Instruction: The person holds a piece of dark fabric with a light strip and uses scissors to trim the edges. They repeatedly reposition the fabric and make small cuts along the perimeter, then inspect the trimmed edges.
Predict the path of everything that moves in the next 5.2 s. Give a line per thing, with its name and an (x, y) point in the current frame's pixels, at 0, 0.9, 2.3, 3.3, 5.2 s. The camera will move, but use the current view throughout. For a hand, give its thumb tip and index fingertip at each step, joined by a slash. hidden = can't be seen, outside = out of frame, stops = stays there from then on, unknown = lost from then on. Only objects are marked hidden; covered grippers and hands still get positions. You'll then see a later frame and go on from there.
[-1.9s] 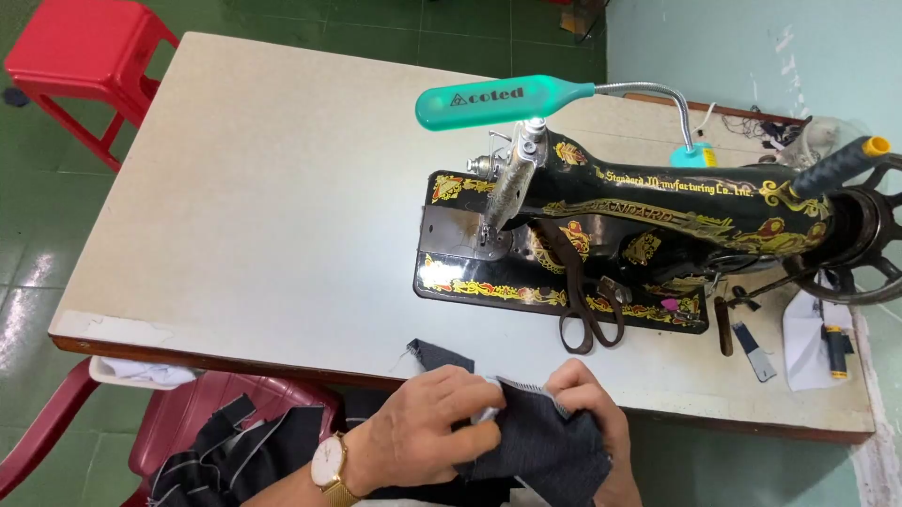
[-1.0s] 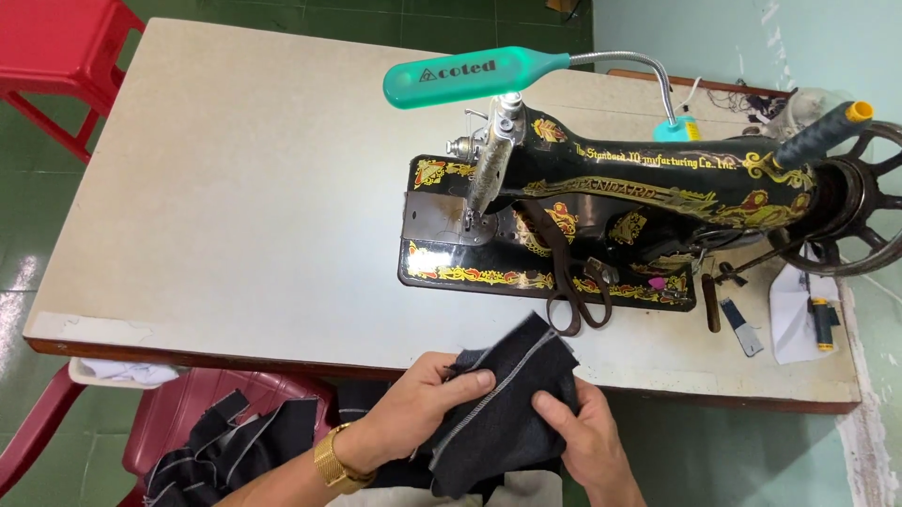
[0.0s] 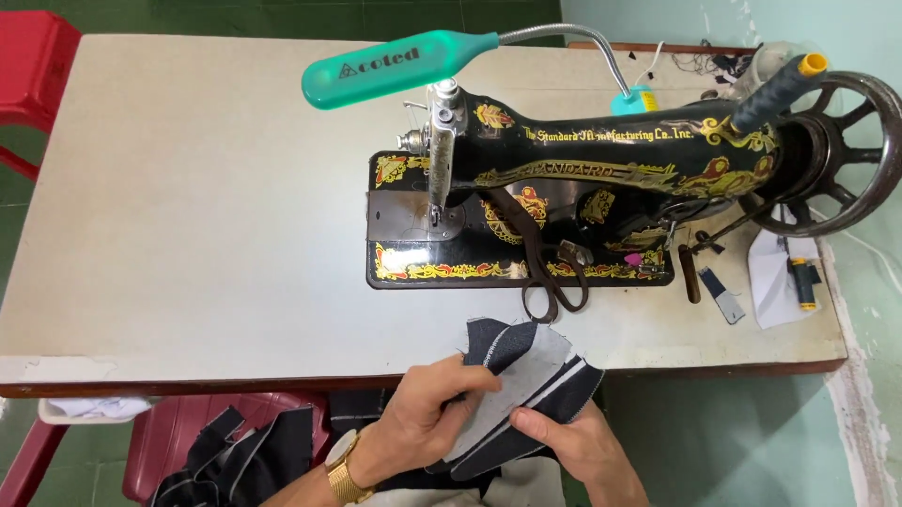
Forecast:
dark fabric piece with light strip: (521, 390) (525, 394) (498, 373) (477, 397) hidden
left hand: (472, 391)/(495, 387) (494, 404)/(512, 414) (470, 391)/(497, 366) (474, 396)/(488, 378) (549, 302)/(524, 273)
right hand: (517, 409)/(518, 368) (516, 408)/(512, 383) (503, 382)/(491, 374) (483, 400)/(486, 373) unknown

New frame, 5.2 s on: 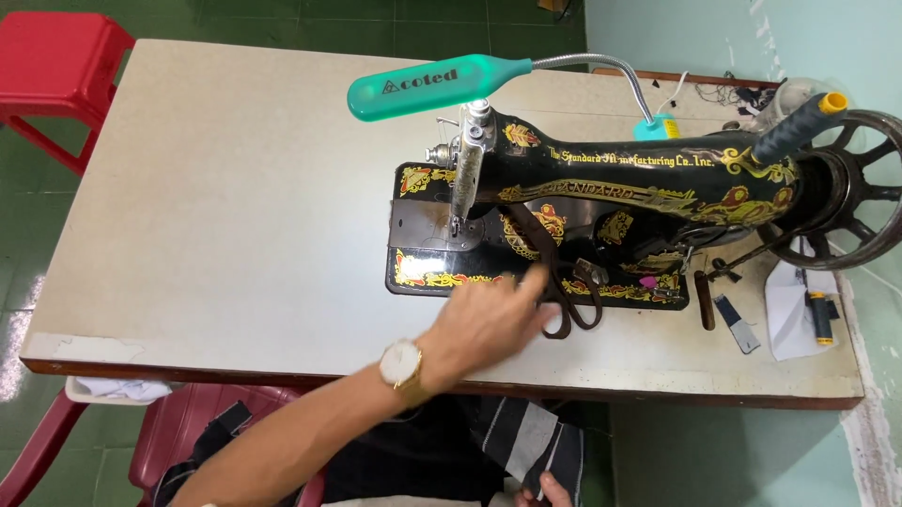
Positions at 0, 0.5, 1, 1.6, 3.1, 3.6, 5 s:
dark fabric piece with light strip: hidden (536, 428) (678, 430) (543, 351) (554, 369) (558, 361) (523, 369)
large dark metal scissors: (550, 256) (516, 291) (487, 355) (411, 431) (394, 437) (387, 437) (341, 290)
left hand: (563, 317)/(540, 288) (528, 225)/(534, 239) (491, 378)/(491, 352) (454, 419)/(466, 401) (482, 418)/(458, 427) (485, 415)/(471, 398) (494, 371)/(477, 387)

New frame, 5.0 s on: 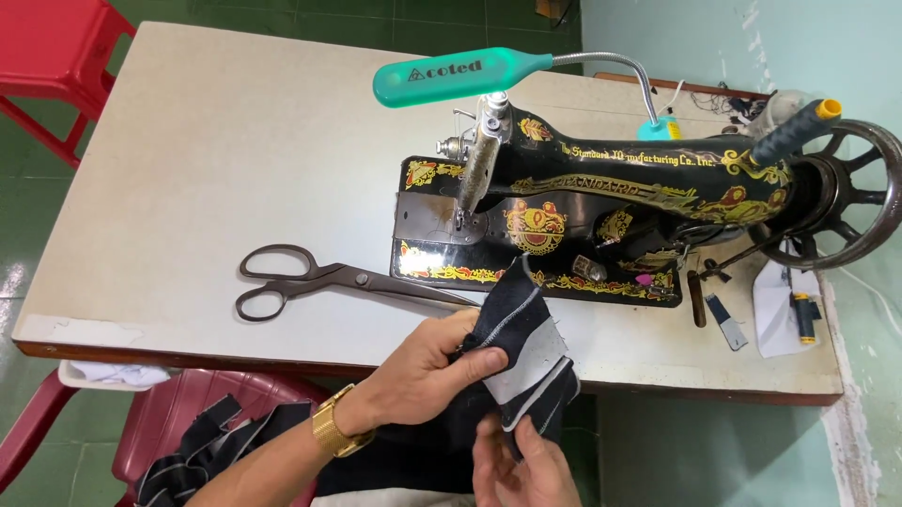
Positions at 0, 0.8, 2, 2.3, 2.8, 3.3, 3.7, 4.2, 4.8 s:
dark fabric piece with light strip: (524, 359) (513, 370) (490, 395) (490, 394) (493, 384) (491, 386) (498, 378) (493, 365) (512, 375)
large dark metal scissors: (345, 279) (345, 279) (345, 279) (345, 279) (345, 279) (345, 279) (345, 279) (350, 277) (338, 408)
left hand: (501, 357)/(483, 373) (463, 341)/(484, 340) (505, 380)/(502, 389) (506, 376)/(500, 391) (499, 374)/(513, 352) (497, 381)/(514, 355) (503, 384)/(514, 358) (407, 297)/(430, 283) (446, 400)/(423, 400)
right hand: (525, 417)/(484, 423) (529, 373)/(528, 357) (525, 397)/(595, 341) (523, 397)/(514, 392) (513, 401)/(508, 404) (525, 398)/(514, 398) (517, 402)/(506, 401) (534, 370)/(530, 352) (545, 394)/(549, 368)

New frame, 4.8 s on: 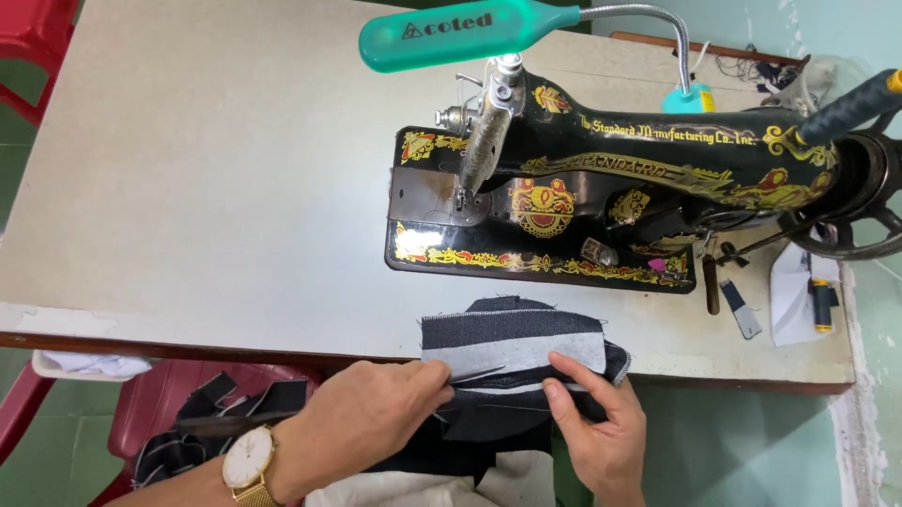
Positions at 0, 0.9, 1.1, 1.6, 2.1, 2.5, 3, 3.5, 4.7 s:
dark fabric piece with light strip: (516, 366) (513, 377) (516, 377) (510, 380) (505, 377) (515, 378) (561, 361) (514, 371) (495, 372)
large dark metal scissors: (331, 408) (361, 412) (365, 407) (368, 408) (363, 391) (355, 402) (351, 416) (354, 423) (356, 404)
left hand: (447, 394)/(423, 394) (479, 414)/(445, 419) (478, 414)/(444, 414) (484, 412)/(453, 411) (479, 404)/(445, 403) (479, 405)/(442, 397) (484, 408)/(442, 407) (485, 415)/(445, 411) (479, 400)/(442, 408)
right hand: (551, 386)/(555, 360) (540, 408)/(552, 366) (541, 410)/(556, 368) (529, 418)/(548, 376) (522, 414)/(546, 375) (533, 402)/(569, 370) (559, 395)/(615, 364) (529, 405)/(571, 370) (509, 406)/(549, 369)

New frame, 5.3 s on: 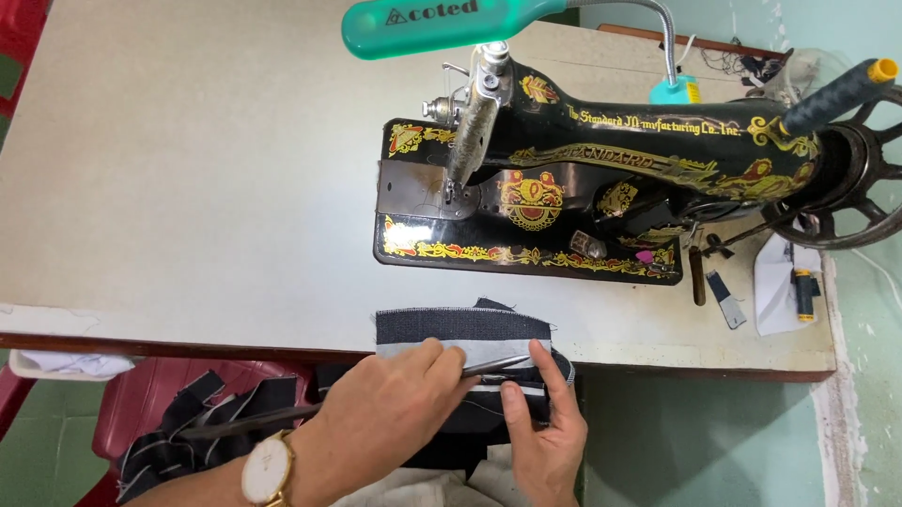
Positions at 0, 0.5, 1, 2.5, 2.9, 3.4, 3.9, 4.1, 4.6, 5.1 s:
large dark metal scissors: (345, 403) (410, 387) (404, 375) (374, 433) (377, 426) (375, 414) (369, 414) (391, 402) (424, 373) (423, 371)
left hand: (476, 387)/(446, 378) (498, 370)/(483, 377) (491, 359)/(480, 362) (473, 405)/(456, 410) (494, 408)/(460, 417) (495, 405)/(455, 410) (489, 408)/(451, 410) (499, 393)/(474, 380) (502, 358)/(482, 377) (496, 358)/(478, 374)
right hand: (509, 389)/(533, 348) (503, 394)/(520, 344) (501, 391)/(500, 374) (544, 410)/(560, 374) (539, 409)/(554, 371) (538, 406)/(554, 372) (542, 396)/(558, 363) (528, 394)/(541, 362) (508, 396)/(513, 376) (506, 396)/(511, 373)

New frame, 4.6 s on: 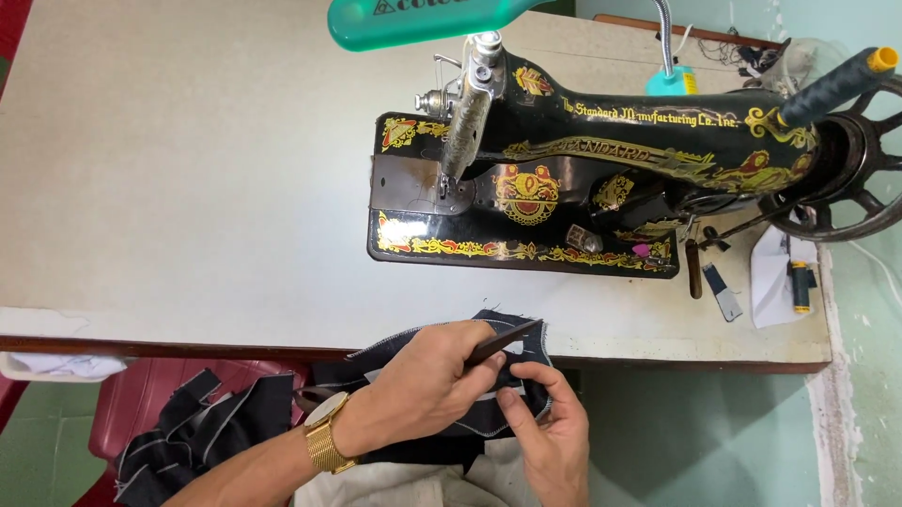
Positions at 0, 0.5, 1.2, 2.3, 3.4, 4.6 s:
dark fabric piece with light strip: (476, 377) (475, 377) (482, 368) (485, 366) (492, 365) (501, 377)
large dark metal scissors: (420, 370) (419, 368) (375, 438) (382, 433) (361, 425) (355, 423)
left hand: (499, 355)/(478, 374) (493, 354)/(474, 371) (483, 413)/(456, 408) (482, 399)/(453, 410) (469, 395)/(442, 399) (462, 400)/(448, 397)
right hand: (505, 392)/(510, 372) (503, 392)/(508, 369) (530, 393)/(542, 364) (529, 396)/(545, 365) (533, 387)/(551, 348) (535, 393)/(537, 351)

